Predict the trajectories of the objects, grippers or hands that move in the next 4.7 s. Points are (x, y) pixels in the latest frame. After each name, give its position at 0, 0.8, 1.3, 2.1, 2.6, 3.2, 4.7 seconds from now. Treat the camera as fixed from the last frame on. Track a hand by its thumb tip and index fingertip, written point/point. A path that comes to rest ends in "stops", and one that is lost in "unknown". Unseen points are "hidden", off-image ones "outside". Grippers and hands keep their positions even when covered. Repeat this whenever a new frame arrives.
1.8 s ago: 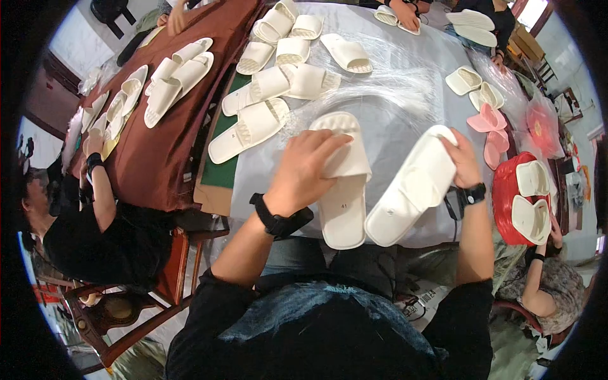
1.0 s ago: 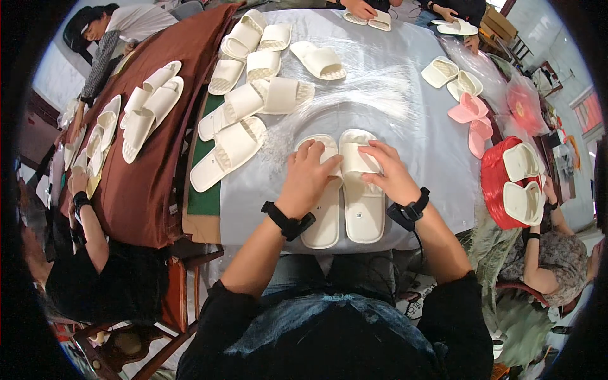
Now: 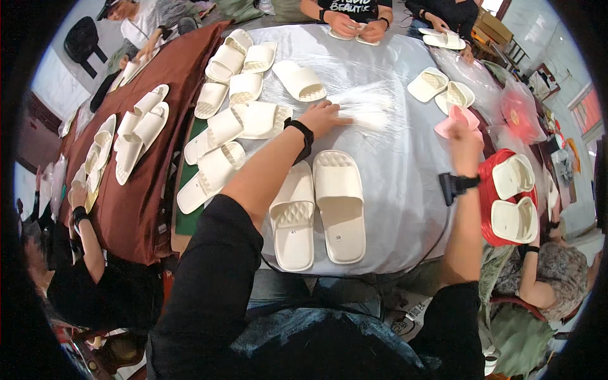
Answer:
thin clear plastic tie: (418, 116) (389, 180) (419, 272) (349, 289) (359, 307) (348, 304) (337, 180)
left hand: (330, 123)/(349, 122) (296, 160)/(302, 153) (295, 173)/(299, 166) (326, 270)/(340, 249) (329, 290)/(330, 287) (317, 281)/(320, 283) (301, 155)/(296, 149)
right hand: (455, 132)/(455, 132) (468, 233)/(463, 235) (429, 287)/(425, 290) (399, 319)/(401, 319) (396, 319)/(398, 317) (388, 311)/(390, 308) (375, 237)/(371, 231)

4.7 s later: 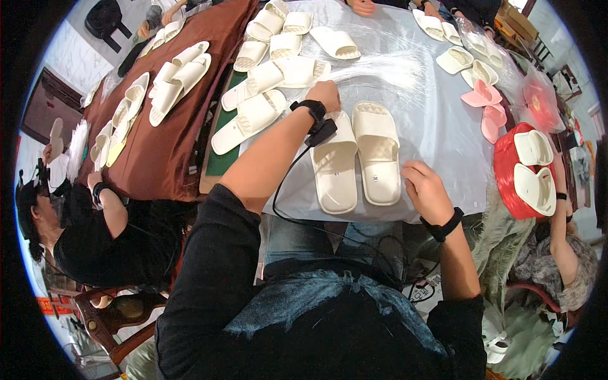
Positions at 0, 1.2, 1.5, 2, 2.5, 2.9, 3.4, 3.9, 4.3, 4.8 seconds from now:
thin clear plastic tie: (372, 128) (374, 143) (382, 142) (366, 134) (374, 125) (376, 115) (379, 116) (377, 112) (375, 111) (353, 102)
left hand: (337, 108)/(333, 103) (316, 105)/(308, 107) (331, 110)/(324, 102) (330, 107)/(328, 107) (369, 96)/(369, 98) (375, 110)/(373, 108) (377, 114)/(377, 113) (381, 104)/(381, 105) (369, 95)/(370, 99) (332, 104)/(335, 103)
right hand: (408, 181)/(406, 174) (428, 202)/(431, 206) (424, 200)/(427, 203) (400, 180)/(396, 173) (380, 166)/(383, 162) (372, 153)/(377, 141) (369, 148)/(371, 152) (372, 152)/(374, 145) (384, 121)/(384, 117) (353, 97)/(351, 100)

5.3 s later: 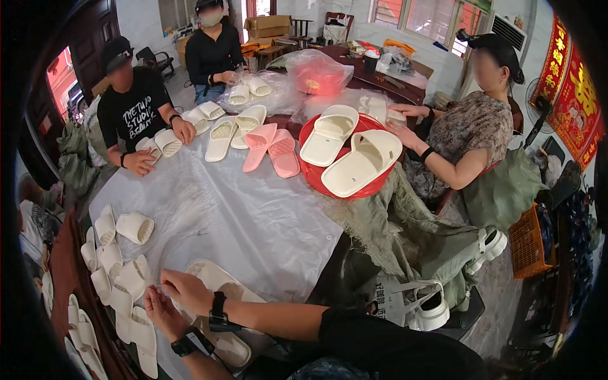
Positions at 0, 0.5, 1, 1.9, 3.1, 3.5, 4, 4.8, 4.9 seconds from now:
thin clear plastic tie: (158, 287) (166, 288) (165, 287) (166, 288) (178, 287) stops
left hand: (150, 291)/(153, 287) (159, 291)/(161, 289) (162, 292)/(164, 288) (163, 292)/(166, 290) (171, 292)/(173, 288) (171, 292)/(171, 289) (170, 292)/(170, 288) (173, 289)/(173, 285) (174, 288)/(174, 284)
right hand: (166, 284)/(169, 282) (172, 287)/(176, 285) (172, 288)/(175, 286) (172, 289)/(174, 285) (179, 290)/(182, 290) (180, 289)/(182, 290) stops

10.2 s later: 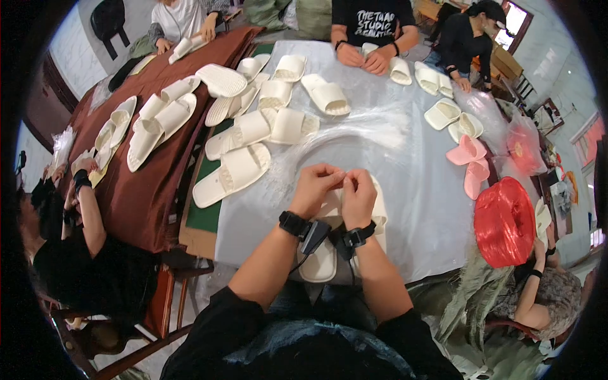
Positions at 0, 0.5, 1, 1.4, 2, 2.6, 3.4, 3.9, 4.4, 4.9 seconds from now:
white slide slipper: (322, 233) (322, 233) (322, 233) (322, 233) (322, 233) (322, 233) (349, 221) (528, 213) (515, 209) (515, 209)
white slide slipper: (374, 220) (374, 220) (374, 220) (374, 220) (374, 220) (374, 220) (395, 228) (547, 254) (520, 245) (520, 245)
white slide slipper: (173, 115) (173, 115) (173, 115) (173, 115) (173, 115) (173, 115) (173, 115) (173, 115) (163, 125) (175, 108)
thin clear plastic tie: (345, 176) (333, 176) (332, 176) (327, 174) (327, 176) hidden hidden hidden hidden hidden
left hand: (341, 173)/(341, 176) (329, 171)/(330, 172) (329, 172)/(326, 173) (317, 165)/(316, 167) (320, 167)/(319, 168) (299, 153)/(301, 156) (239, 196)/(242, 197) (283, 219)/(281, 216) (148, 142)/(144, 137) (148, 148)/(140, 137)
right hand: (347, 179)/(349, 179) (337, 179)/(340, 175) (333, 179)/(336, 175) (336, 183)/(339, 183) (332, 184)/(334, 182) (350, 191)/(349, 186) (358, 245)/(374, 224) (532, 233)/(537, 225) (472, 210)/(477, 202) (390, 225)/(392, 206)

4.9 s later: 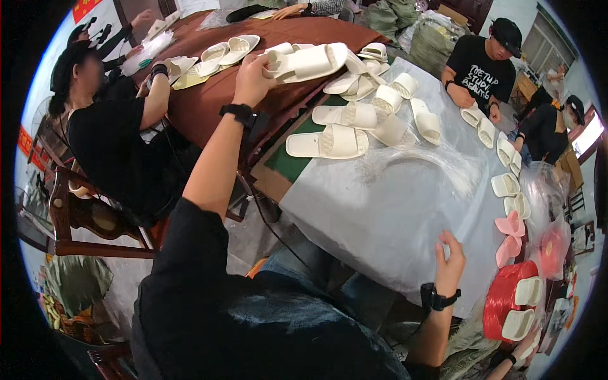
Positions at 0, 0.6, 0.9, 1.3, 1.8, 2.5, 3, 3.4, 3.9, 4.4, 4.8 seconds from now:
white slide slipper: (283, 66) (402, 220) (414, 235) (417, 242) (420, 235) (420, 229) stops
white slide slipper: (312, 63) (459, 265) (478, 268) (387, 217) (390, 218) (382, 217) (382, 217) (382, 217) (382, 217) (382, 217) (387, 226)
thin clear plastic tie: hidden hidden hidden hidden hidden (401, 138) (425, 120) (445, 170) (464, 242) (400, 206) (394, 207)
left hand: (272, 80)/(270, 67) (387, 222)/(395, 217) (408, 223)/(411, 222) (365, 222)/(373, 195) (366, 239)/(376, 230) (385, 143)/(383, 135) (423, 161)/(431, 145) (414, 160)/(427, 155) (402, 182)/(403, 180) (395, 187)/(395, 186) (396, 190)/(396, 187)
right hand: (440, 246)/(448, 232) (491, 274)/(496, 270) (515, 263)/(518, 254) (431, 190)/(432, 187) (423, 238)/(437, 216) (412, 142)/(411, 140) (428, 114)/(427, 113) unknown

